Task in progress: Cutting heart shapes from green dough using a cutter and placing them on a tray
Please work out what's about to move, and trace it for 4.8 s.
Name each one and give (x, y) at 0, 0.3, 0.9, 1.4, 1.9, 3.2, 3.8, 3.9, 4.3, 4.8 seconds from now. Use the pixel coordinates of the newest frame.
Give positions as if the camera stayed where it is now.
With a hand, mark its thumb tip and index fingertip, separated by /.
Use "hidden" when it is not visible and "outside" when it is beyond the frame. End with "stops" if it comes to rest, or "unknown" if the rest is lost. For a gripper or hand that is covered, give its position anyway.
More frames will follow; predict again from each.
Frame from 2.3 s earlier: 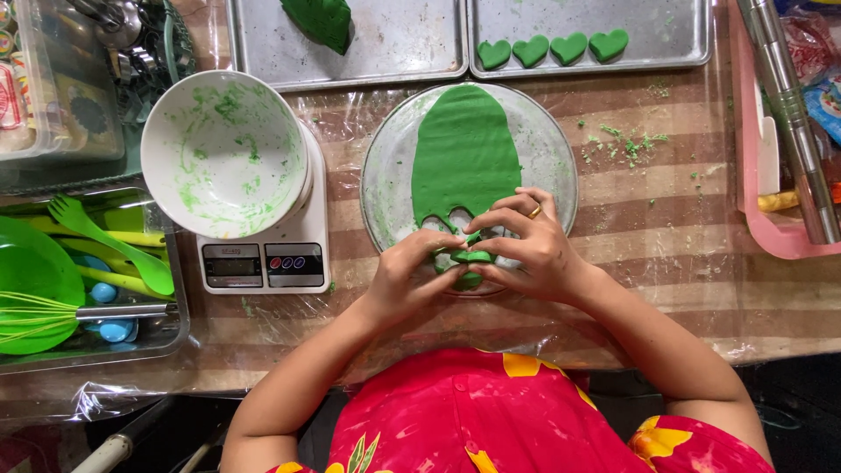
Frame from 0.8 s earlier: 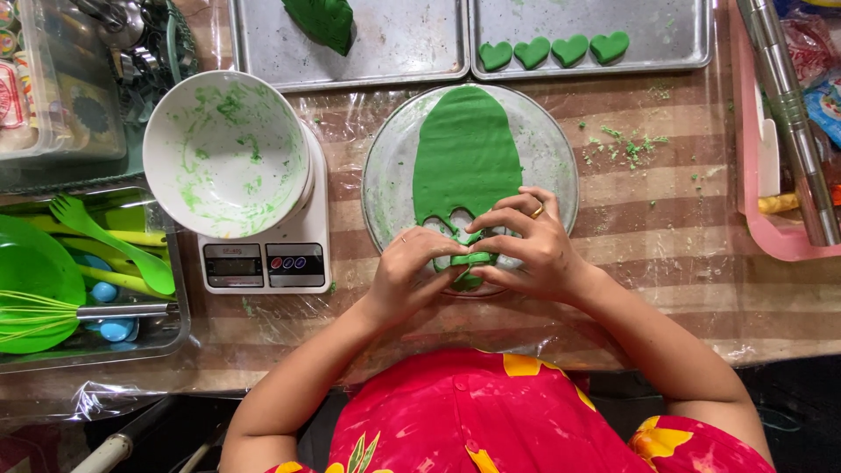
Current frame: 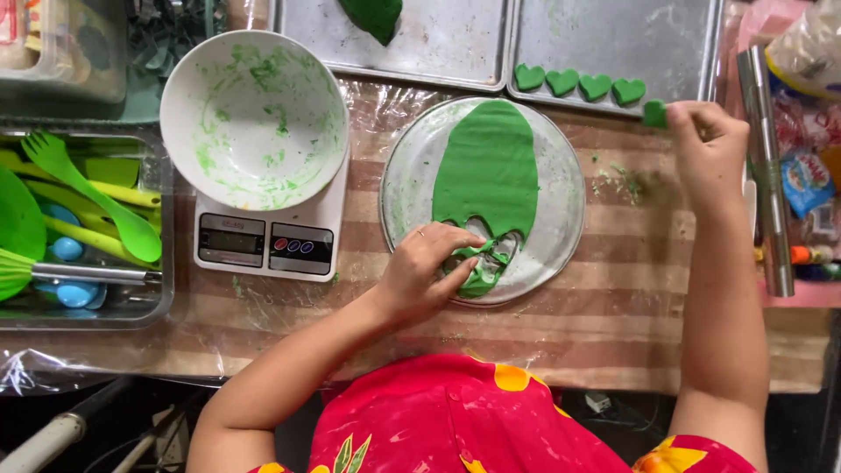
green dough heart: (654, 114) (670, 98) (663, 92) stops
small metal heart cutter: (498, 250) (498, 250) (498, 250) (498, 250) (498, 250) (498, 250) (498, 250) (498, 246) (515, 218) (506, 248)
left hand: (475, 260)/(481, 246) (472, 261)/(480, 249) (468, 259)/(476, 247) (469, 259)/(475, 251) (469, 259)/(475, 251) (469, 258)/(476, 252) (455, 237)/(461, 230) (457, 238)/(462, 230) (467, 241)/(473, 225) (483, 261)/(485, 248)
right hand: (671, 110)/(663, 117) (685, 81)/(682, 109) (652, 95)/(670, 78) (647, 90)/(656, 80) (651, 89)/(663, 73) (660, 112)/(653, 106) (505, 264)/(511, 212) (496, 265)/(501, 225) (510, 232)/(524, 198) (489, 279)/(508, 247)

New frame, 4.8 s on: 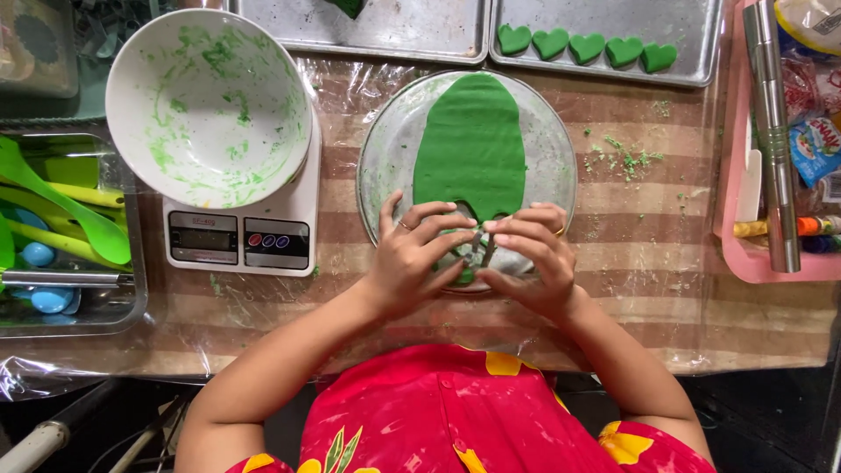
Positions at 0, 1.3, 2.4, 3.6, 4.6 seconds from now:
small metal heart cutter: (490, 240) (501, 202) stops
left hand: (468, 253)/(471, 239) (467, 244)/(469, 211) (471, 251)/(478, 227) (464, 237)/(480, 211) (479, 253)/(490, 221)
right hand: (474, 273)/(493, 239) (485, 218)/(498, 185) (509, 208)/(500, 186) (507, 203)/(502, 203) (510, 206)/(507, 204)

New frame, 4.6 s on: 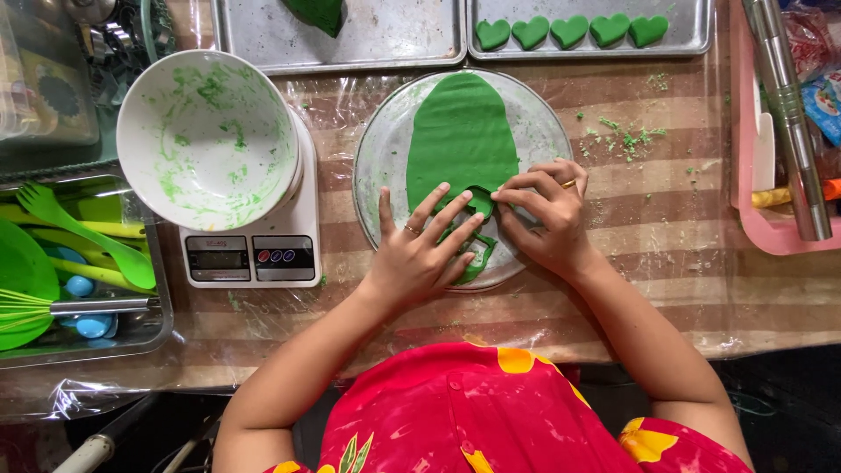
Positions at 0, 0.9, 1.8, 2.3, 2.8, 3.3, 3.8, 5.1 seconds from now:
left hand: (472, 250)/(481, 218) (471, 244)/(478, 221) (468, 247)/(473, 220) (472, 247)/(474, 218) (472, 247)/(474, 212) (473, 243)/(462, 203) (473, 242)/(461, 202) (471, 244)/(474, 220)
right hand: (499, 201)/(495, 199) (500, 211)/(495, 207) (487, 216)/(490, 197) (484, 214)/(488, 198) (484, 213)/(489, 197) (478, 215)/(478, 187) (475, 212)/(475, 186) (483, 224)/(494, 225)

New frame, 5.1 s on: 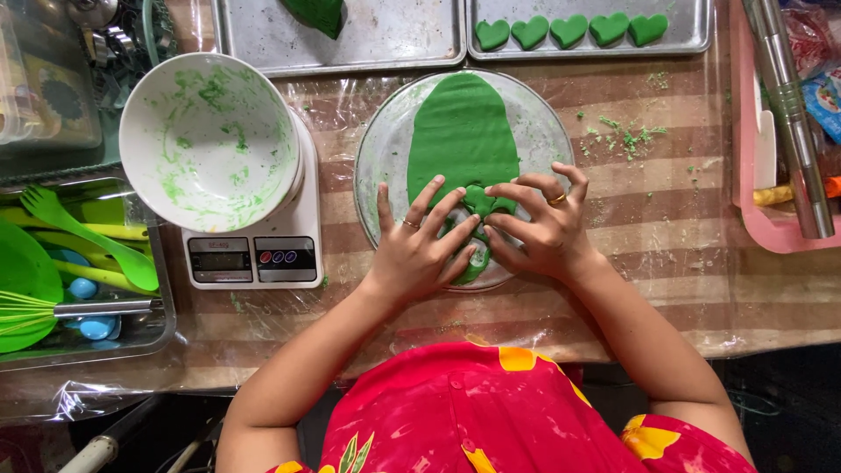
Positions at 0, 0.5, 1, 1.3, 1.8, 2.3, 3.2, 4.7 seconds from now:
right hand: (485, 223)/(496, 224) (485, 218)/(500, 223) (483, 221)/(494, 227) (488, 229)/(493, 231) (487, 230)/(490, 230) (488, 227)/(492, 227) (485, 213)/(509, 202) (491, 212)/(500, 192)

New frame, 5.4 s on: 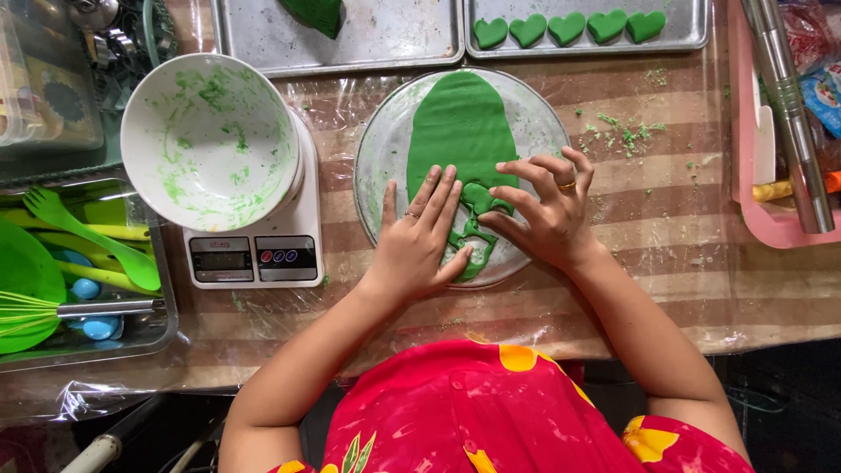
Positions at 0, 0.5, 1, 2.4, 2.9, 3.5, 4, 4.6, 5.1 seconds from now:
green dough heart: (481, 198) (481, 198) (479, 198) (475, 248) (484, 263) (474, 260) stops
small metal heart cutter: (486, 201) (488, 201) (485, 201) (476, 248) (478, 255) (474, 256) hidden hidden (476, 257)
left hand: (471, 249)/(459, 185) (469, 248)/(460, 186) (470, 249)/(461, 186) (468, 250)/(468, 242) (467, 267)/(473, 266) (473, 273)/(462, 214) (476, 274)/(476, 229) (480, 265)/(490, 224) (469, 262)/(480, 228)
right hand: (480, 212)/(494, 189) (480, 211)/(494, 183) (481, 209)/(493, 195) (474, 253)/(479, 245) (479, 294)/(470, 235) (467, 271)/(471, 247) (473, 265)/(469, 254) (466, 261)/(468, 254) (462, 262)/(468, 244)

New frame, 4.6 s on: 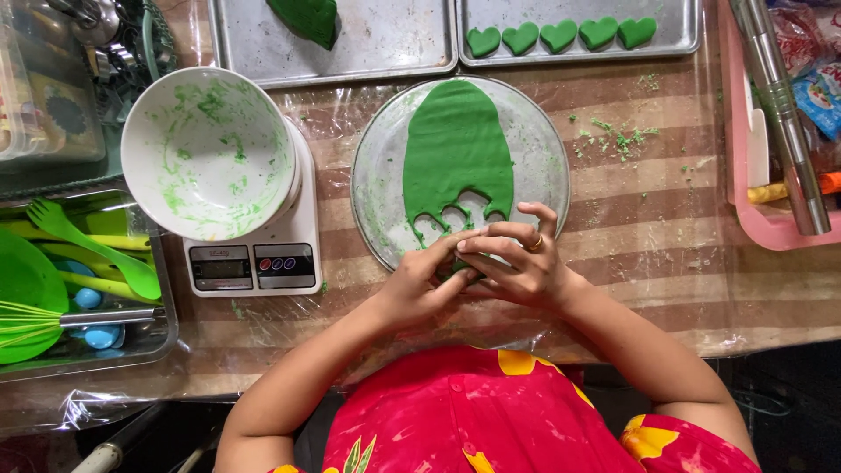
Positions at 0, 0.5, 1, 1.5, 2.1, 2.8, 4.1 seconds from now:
green dough heart: (461, 265) (466, 265) (467, 261) (446, 237) (461, 255) (466, 254) (449, 237)
left hand: (475, 270)/(484, 228) (465, 267)/(474, 232) (458, 269)/(472, 238) (440, 245)/(437, 216) (466, 268)/(460, 245) (461, 267)/(461, 245) (449, 252)/(440, 212)
right hand: (461, 265)/(462, 259) (456, 267)/(463, 249) (464, 294)/(467, 242) (457, 272)/(470, 229) (468, 265)/(473, 246) (475, 263)/(476, 239) (475, 248)/(469, 241)

